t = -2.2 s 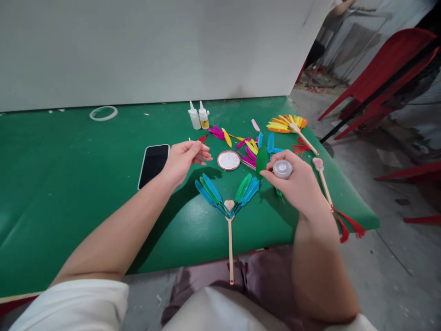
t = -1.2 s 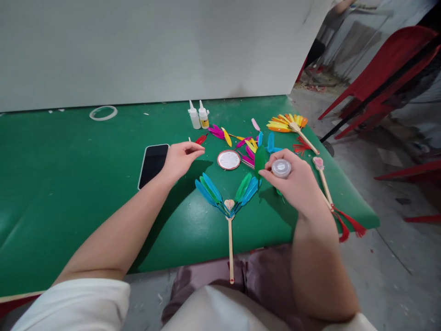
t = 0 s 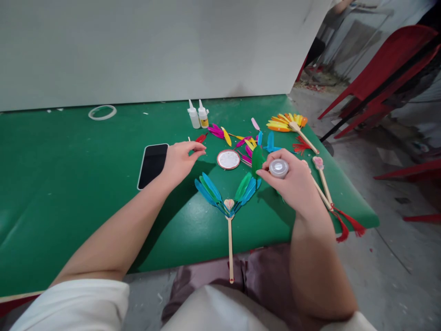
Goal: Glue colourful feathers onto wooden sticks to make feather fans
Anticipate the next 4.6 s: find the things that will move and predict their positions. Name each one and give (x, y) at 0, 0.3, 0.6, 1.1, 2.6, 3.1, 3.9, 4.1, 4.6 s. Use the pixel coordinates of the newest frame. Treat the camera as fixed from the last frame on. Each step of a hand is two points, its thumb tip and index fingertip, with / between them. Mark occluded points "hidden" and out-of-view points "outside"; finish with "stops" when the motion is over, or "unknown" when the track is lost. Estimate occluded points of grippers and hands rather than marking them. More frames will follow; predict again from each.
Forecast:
white glue bottle with yellow label: (278, 168) (279, 168) (279, 168) (279, 168) (305, 175) (303, 173) (308, 173) (313, 175) (323, 177)
green feather: (257, 160) (257, 160) (258, 160) (257, 160) (219, 159) (242, 244) (241, 252) (239, 253) (238, 255)
left hand: (205, 152)/(206, 149) (201, 148)/(206, 146) (197, 140)/(202, 135) (203, 151)/(201, 156) (239, 175)/(239, 171) (256, 229)/(264, 229) (248, 233)/(277, 239) (247, 235)/(270, 240) (245, 235)/(267, 242)
right hand: (260, 171)/(267, 167) (260, 171)/(268, 167) (260, 172)/(267, 167) (260, 171)/(268, 167) (303, 153)/(295, 162) (336, 143)/(294, 158) (345, 144)/(300, 158) (357, 152)/(300, 161) (374, 161)/(323, 166)

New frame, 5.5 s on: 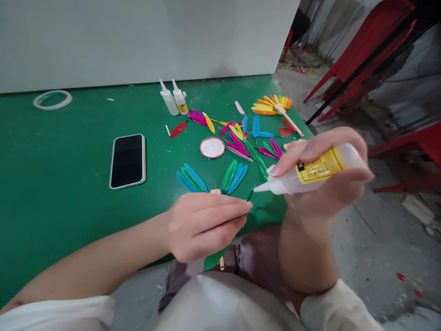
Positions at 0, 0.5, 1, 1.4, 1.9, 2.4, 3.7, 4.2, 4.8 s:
white glue bottle with yellow label: (316, 171) (327, 145) (278, 172) (265, 199) (237, 213) (225, 219) (223, 222) stops
green feather: (220, 252) (222, 193) (223, 163) (226, 166) (226, 169) (225, 172) (222, 173) stops
right hand: (374, 162)/(312, 158) (376, 117)/(327, 134) (270, 181)/(276, 168) (242, 203)/(253, 196) (221, 217)/(225, 209) (215, 224)/(217, 213) (214, 227)/(218, 217) stops

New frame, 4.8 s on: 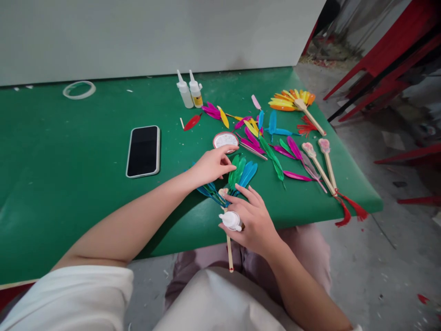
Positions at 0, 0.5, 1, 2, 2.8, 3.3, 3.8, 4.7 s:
left hand: (236, 169)/(240, 148) (235, 170)/(239, 151) (235, 171)/(239, 152) (237, 167)/(239, 150) (238, 166)/(241, 151) (235, 158)/(237, 146) (210, 125)/(210, 114) (221, 157)/(222, 153)

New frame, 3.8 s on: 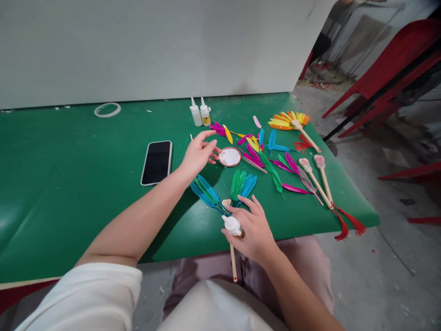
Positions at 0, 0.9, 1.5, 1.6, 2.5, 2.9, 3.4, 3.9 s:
white glue bottle with yellow label: (234, 226) (233, 229) (232, 228) (233, 227) (300, 202) (279, 206) (260, 219) (240, 225)
green feather: (276, 180) (276, 180) (276, 180) (276, 180) (279, 180) (250, 186) (211, 180) (213, 185)
left hand: (217, 142)/(217, 133) (225, 169)/(227, 166) (239, 180)/(242, 164) (239, 180)/(242, 165) (237, 161)/(237, 154) (251, 179)/(252, 167) (213, 177)/(215, 162) (216, 182)/(219, 168)
right hand: (226, 230)/(225, 219) (225, 233)/(228, 225) (225, 233)/(227, 222) (225, 233)/(226, 221) (289, 197)/(292, 196) (261, 203)/(269, 203) (244, 215)/(248, 213) (228, 225)/(228, 220)

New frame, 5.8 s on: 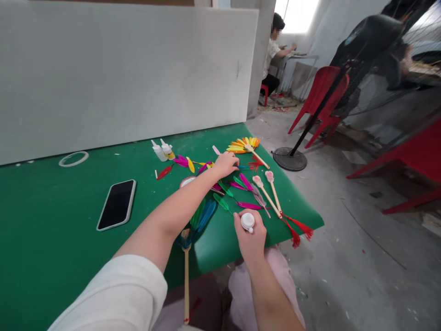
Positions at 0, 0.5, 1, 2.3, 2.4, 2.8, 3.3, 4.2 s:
white glue bottle with yellow label: (247, 222) (252, 223) (204, 252) (191, 261) (191, 260) (216, 246) (216, 241) (193, 262)
blue feather: (236, 167) (207, 139) (169, 215) (172, 220) (172, 220) (205, 190) (213, 193) (213, 193)
blue feather: (236, 171) (236, 171) (236, 171) (236, 171) (236, 171) (236, 171) (211, 167) (170, 221)
left hand: (238, 169)/(237, 167) (204, 151)/(203, 146) (162, 223)/(170, 217) (162, 208)/(165, 193) (165, 207)/(167, 192) (194, 174)/(196, 172) (207, 170)/(207, 170) (169, 216)/(177, 210)
right hand: (237, 215)/(240, 217) (238, 217)/(242, 218) (194, 249)/(192, 244) (190, 258)/(182, 253) (189, 258)/(182, 253) (202, 239)/(201, 238) (204, 233)/(203, 235) (184, 264)/(182, 256)

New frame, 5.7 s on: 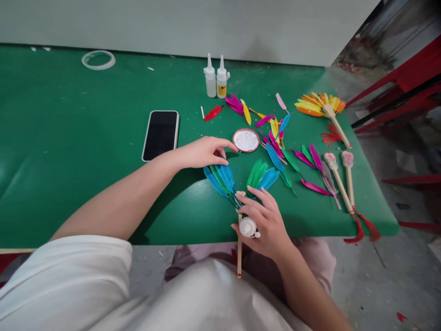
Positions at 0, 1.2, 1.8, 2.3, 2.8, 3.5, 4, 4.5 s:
green feather: (254, 173) (254, 173) (254, 173) (256, 174) (257, 174) (261, 178) stops
blue feather: (226, 175) (228, 171) (228, 171) (230, 171) (232, 171) (233, 170) (236, 170) hidden
left hand: (228, 164)/(237, 153) (229, 149)/(235, 144) (224, 164)/(235, 150) (231, 160)/(239, 146) (232, 160)/(240, 148) (232, 162)/(242, 146) (241, 167)/(252, 148) unknown

